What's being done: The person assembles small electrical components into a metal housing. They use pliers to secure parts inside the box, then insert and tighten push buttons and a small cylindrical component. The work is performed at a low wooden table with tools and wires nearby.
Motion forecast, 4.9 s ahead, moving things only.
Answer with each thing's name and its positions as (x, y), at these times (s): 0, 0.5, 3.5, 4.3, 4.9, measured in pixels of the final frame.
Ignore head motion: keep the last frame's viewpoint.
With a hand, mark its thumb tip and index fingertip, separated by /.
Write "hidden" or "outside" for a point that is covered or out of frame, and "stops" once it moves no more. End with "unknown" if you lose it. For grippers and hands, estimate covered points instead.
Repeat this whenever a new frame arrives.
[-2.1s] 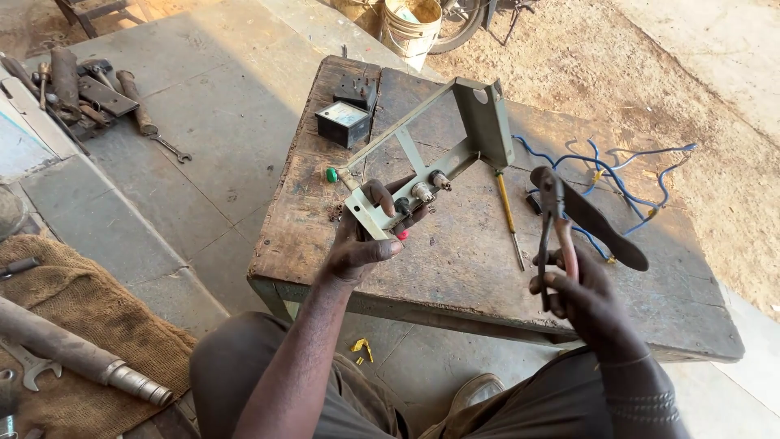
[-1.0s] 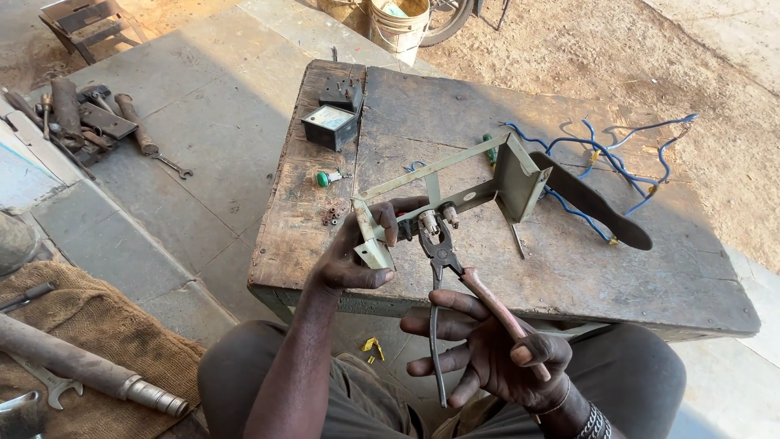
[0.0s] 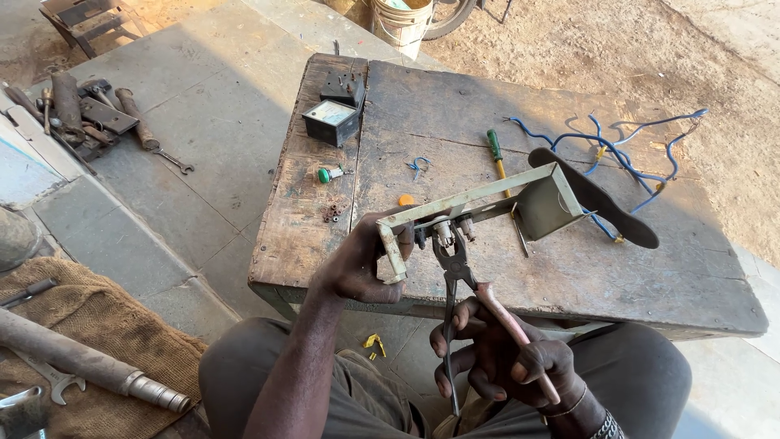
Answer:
pale green metal housing: (480, 213) (488, 206) (399, 220) (453, 214) (468, 211)
pliers with one pink handle: (468, 290) (471, 283) hidden (449, 288) (451, 287)
white cylindrical lamp holder: (444, 233) (445, 226) (412, 234) (426, 233) (435, 229)
left hand: (400, 283)/(401, 252) (426, 285)/(437, 231) (384, 278)/(388, 227) (386, 278)/(380, 252) (404, 287)/(404, 228)
right hand: (525, 375)/(460, 322) (518, 357)/(450, 296) unknown

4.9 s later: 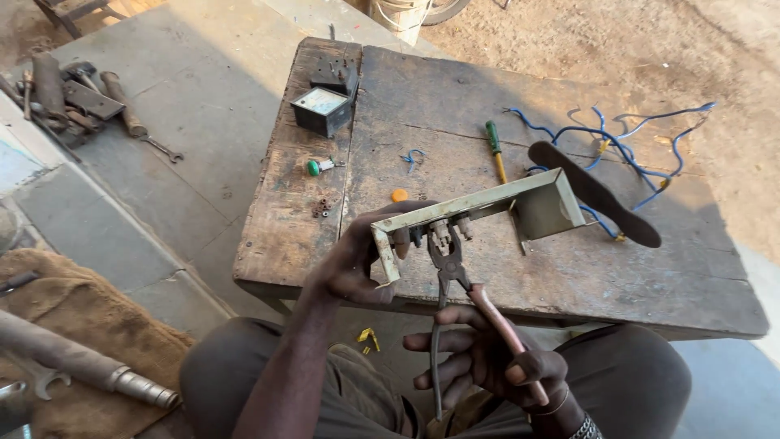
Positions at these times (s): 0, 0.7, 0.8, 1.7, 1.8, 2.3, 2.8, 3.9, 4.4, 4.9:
pale green metal housing: (475, 217) (461, 206) (467, 209) (470, 222) (473, 224) (485, 222) (448, 230) (472, 257) (454, 235) (438, 232)
pliers with one pink handle: (457, 296) (474, 297) (475, 294) (473, 297) (471, 298) (461, 295) (463, 296) (485, 301) (482, 297) (476, 292)
white cylindrical lamp holder: (440, 235) (442, 229) (445, 230) (445, 236) (444, 239) (445, 238) (431, 252) hidden hidden (427, 253)
left hand: (408, 297)/(408, 235) (372, 255)/(390, 210) (379, 255)/(400, 214) (408, 281)/(406, 232) (408, 284)/(406, 239) (419, 295)/(433, 233) (424, 235)/(423, 234) (431, 247)/(425, 241) (427, 234)/(422, 248) (414, 241)/(414, 236)
right hand: (517, 376)/(437, 313) (549, 373)/(462, 316) (552, 368)/(466, 309) (548, 362)/(473, 318) (544, 362)/(469, 322) (514, 366)/(446, 314) (520, 352)/(459, 318) (532, 366)/(472, 334) (545, 354)/(478, 318) (549, 346)/(460, 309)

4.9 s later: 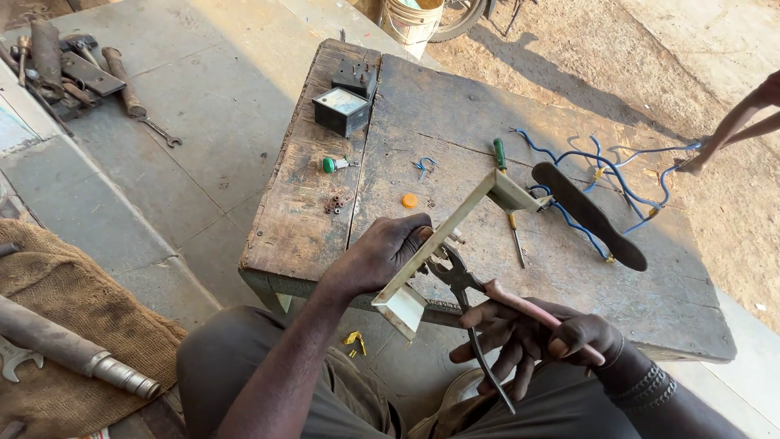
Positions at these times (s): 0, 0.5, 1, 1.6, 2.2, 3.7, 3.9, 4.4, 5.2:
pale green metal housing: (448, 237) (421, 240) (441, 242) (418, 235) (409, 219) (460, 179) (455, 185) (477, 190) (468, 191)
pliers with one pink handle: (480, 298) (476, 288) (477, 296) (471, 283) (466, 262) (518, 232) stops
white cylindrical lamp holder: (436, 256) (432, 247) (437, 249) (426, 243) (418, 222) hidden hidden hidden hidden
left hand: (425, 243)/(425, 238) (416, 239)/(432, 228) (429, 247)/(438, 229) (413, 234)/(427, 223) (402, 217)/(418, 199) (436, 213)/(436, 209) (431, 202)/(431, 205) (440, 197)/(433, 204) (442, 193)/(434, 189)
right hand: (558, 350)/(468, 312) (559, 318)/(471, 312) (536, 359)/(479, 317) (545, 321)/(468, 308) (541, 288)/(459, 287) (467, 215)/(468, 197) (460, 215)/(460, 193) (459, 217)/(464, 194) (458, 211)/(456, 193)

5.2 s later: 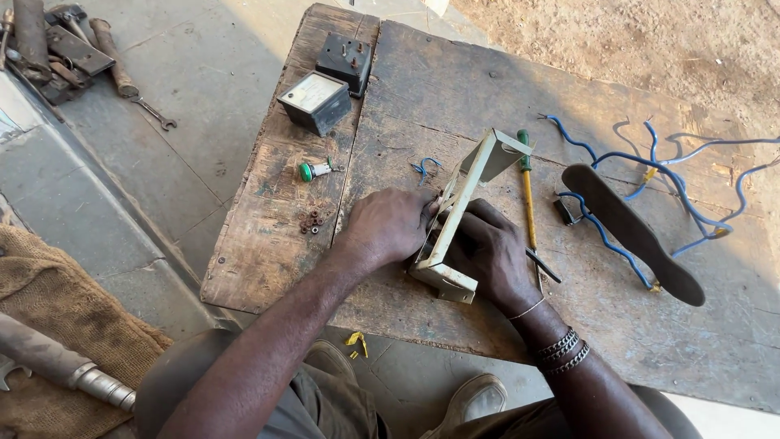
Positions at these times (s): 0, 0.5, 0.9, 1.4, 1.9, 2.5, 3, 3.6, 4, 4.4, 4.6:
pale green metal housing: (463, 213) (472, 219) (468, 216) (447, 213) (436, 214) (439, 213) stops
left hand: (431, 213)/(423, 204) (441, 215)/(422, 211) (433, 218)/(421, 214) (423, 215)/(407, 222) (421, 223)/(404, 224) (427, 238)/(407, 204) (421, 239)/(403, 208) stops
right hand: (447, 241)/(446, 218) (444, 241)/(453, 220) (440, 243)/(448, 219) (435, 247)/(439, 217) (429, 247)/(434, 219) (448, 252)/(437, 230) stops

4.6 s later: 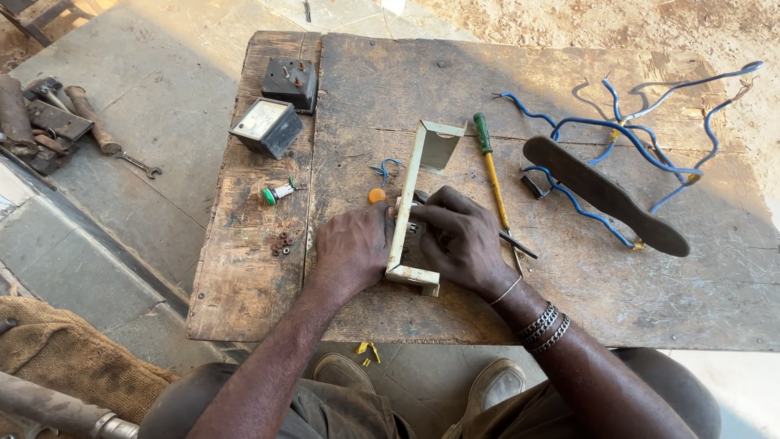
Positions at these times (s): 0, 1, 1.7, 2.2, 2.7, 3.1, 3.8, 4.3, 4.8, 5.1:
left hand: (398, 232)/(376, 213) (395, 235)/(375, 208) (395, 232)/(373, 211) (380, 243)/(373, 208) (395, 228)/(374, 214) (396, 237)/(376, 210) (405, 232)/(376, 211) (398, 231)/(377, 210) (402, 225)/(379, 219) (403, 233)/(380, 216)
right hand: (424, 242)/(407, 226) (430, 238)/(412, 223) (414, 241)/(412, 222) (430, 235)/(415, 225) (405, 240)/(412, 215) (409, 238)/(417, 215) (408, 241)/(415, 211) (412, 242)/(407, 213) (419, 242)/(412, 220) (414, 240)/(423, 222)

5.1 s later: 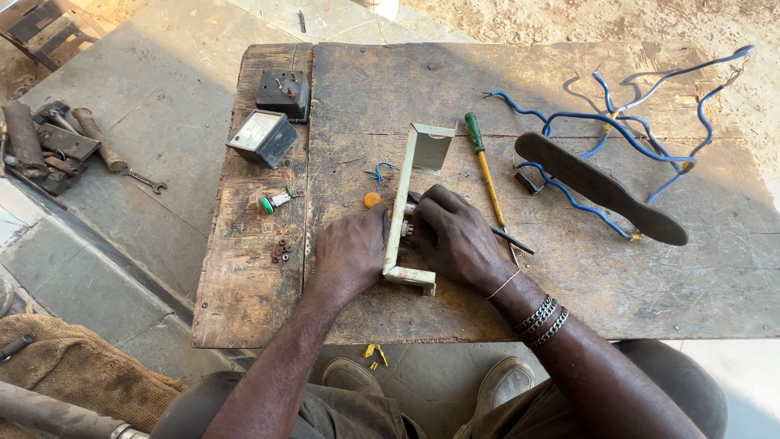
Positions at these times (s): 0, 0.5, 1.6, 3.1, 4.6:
pale green metal housing: (406, 206) (402, 206) (396, 207) (394, 206) (422, 199)
left hand: (401, 234)/(378, 218) (393, 231)/(371, 220) (379, 226)/(367, 229) (370, 226)/(364, 231) (394, 220)/(386, 221)
right hand: (410, 240)/(419, 222) (409, 242)/(403, 218) (409, 241)/(408, 222) (405, 242)/(401, 217) (420, 247)/(412, 210)

